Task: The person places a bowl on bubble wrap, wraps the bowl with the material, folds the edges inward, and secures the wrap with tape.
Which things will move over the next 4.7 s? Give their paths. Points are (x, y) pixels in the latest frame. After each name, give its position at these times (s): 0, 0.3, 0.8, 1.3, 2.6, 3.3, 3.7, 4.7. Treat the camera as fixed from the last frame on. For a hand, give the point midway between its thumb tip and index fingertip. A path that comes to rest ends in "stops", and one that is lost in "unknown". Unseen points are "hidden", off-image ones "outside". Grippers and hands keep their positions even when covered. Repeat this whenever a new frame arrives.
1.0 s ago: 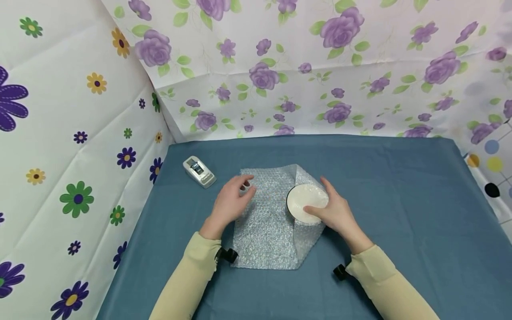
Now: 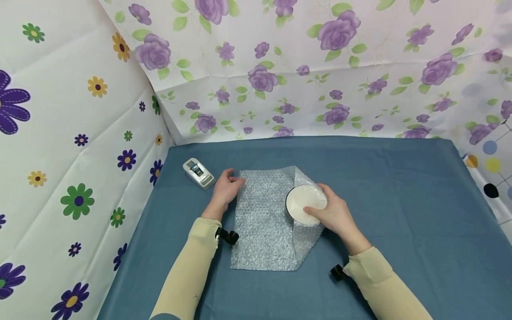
bubble wrap sheet: (275, 219) (275, 219) (276, 218) (276, 218) (289, 222) (292, 224) stops
left hand: (236, 173) (239, 173) (243, 178) (244, 176) (288, 187) (298, 204) (300, 207) (306, 215)

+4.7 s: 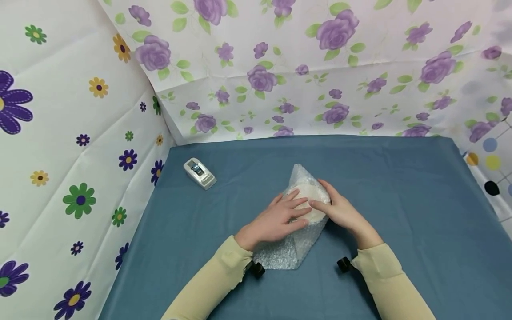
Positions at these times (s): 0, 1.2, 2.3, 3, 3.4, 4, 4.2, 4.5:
white bowl with dark rim: (309, 204) (309, 203) (308, 197) stops
bubble wrap sheet: (294, 222) (295, 221) (293, 218) (292, 211) stops
left hand: (306, 213) (301, 217) (253, 206) (255, 221) (249, 227) (244, 228) stops
right hand: (310, 187) (310, 189) (318, 181) stops

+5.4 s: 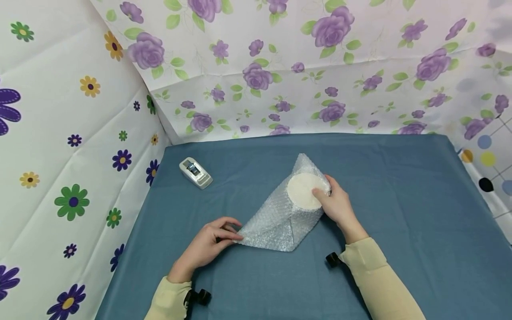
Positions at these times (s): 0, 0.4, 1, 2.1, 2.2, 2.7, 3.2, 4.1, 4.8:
bubble wrap sheet: (290, 208) (290, 208) (292, 206) (302, 197) (302, 197) (304, 194) stops
left hand: (237, 238) (238, 239) (246, 226) (272, 191) (275, 190) (291, 188) (298, 189) (301, 186) (304, 184)

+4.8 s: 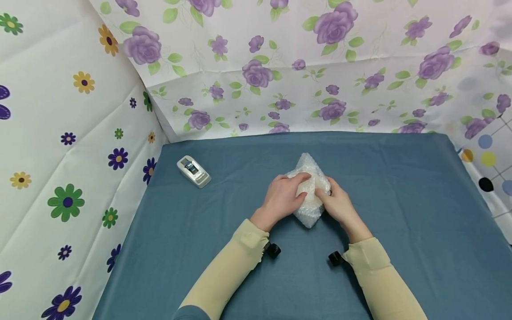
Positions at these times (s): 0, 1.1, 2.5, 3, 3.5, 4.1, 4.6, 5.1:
left hand: (304, 183) (305, 179) (305, 178) (305, 178) (304, 177) (277, 170) (194, 172) (193, 177)
right hand: (315, 179) (314, 180) (308, 181) (308, 182) stops

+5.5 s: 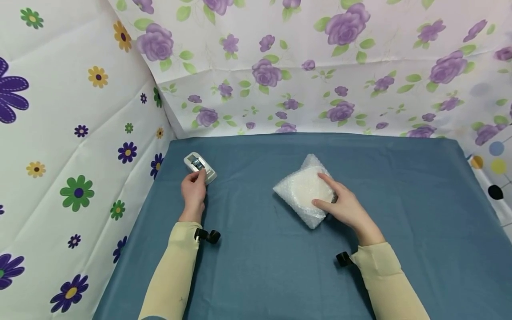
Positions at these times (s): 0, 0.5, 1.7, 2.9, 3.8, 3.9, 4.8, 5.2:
piece of clear tape: hidden hidden hidden hidden (217, 185) (217, 184) (207, 181) (209, 181)
left hand: (202, 171) (206, 171) (202, 169) (216, 176) (218, 184) (217, 183) (207, 181) (211, 186)

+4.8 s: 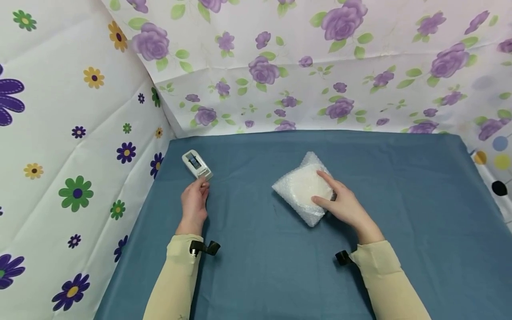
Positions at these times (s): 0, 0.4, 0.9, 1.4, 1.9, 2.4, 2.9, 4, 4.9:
piece of clear tape: (206, 180) (208, 180) (207, 182) (207, 182) (206, 182) (251, 181) (302, 181) (316, 181) (316, 182)
left hand: (206, 180) (210, 185) (203, 191) (204, 190) (206, 187) (248, 185) (294, 183) (311, 182) (310, 182)

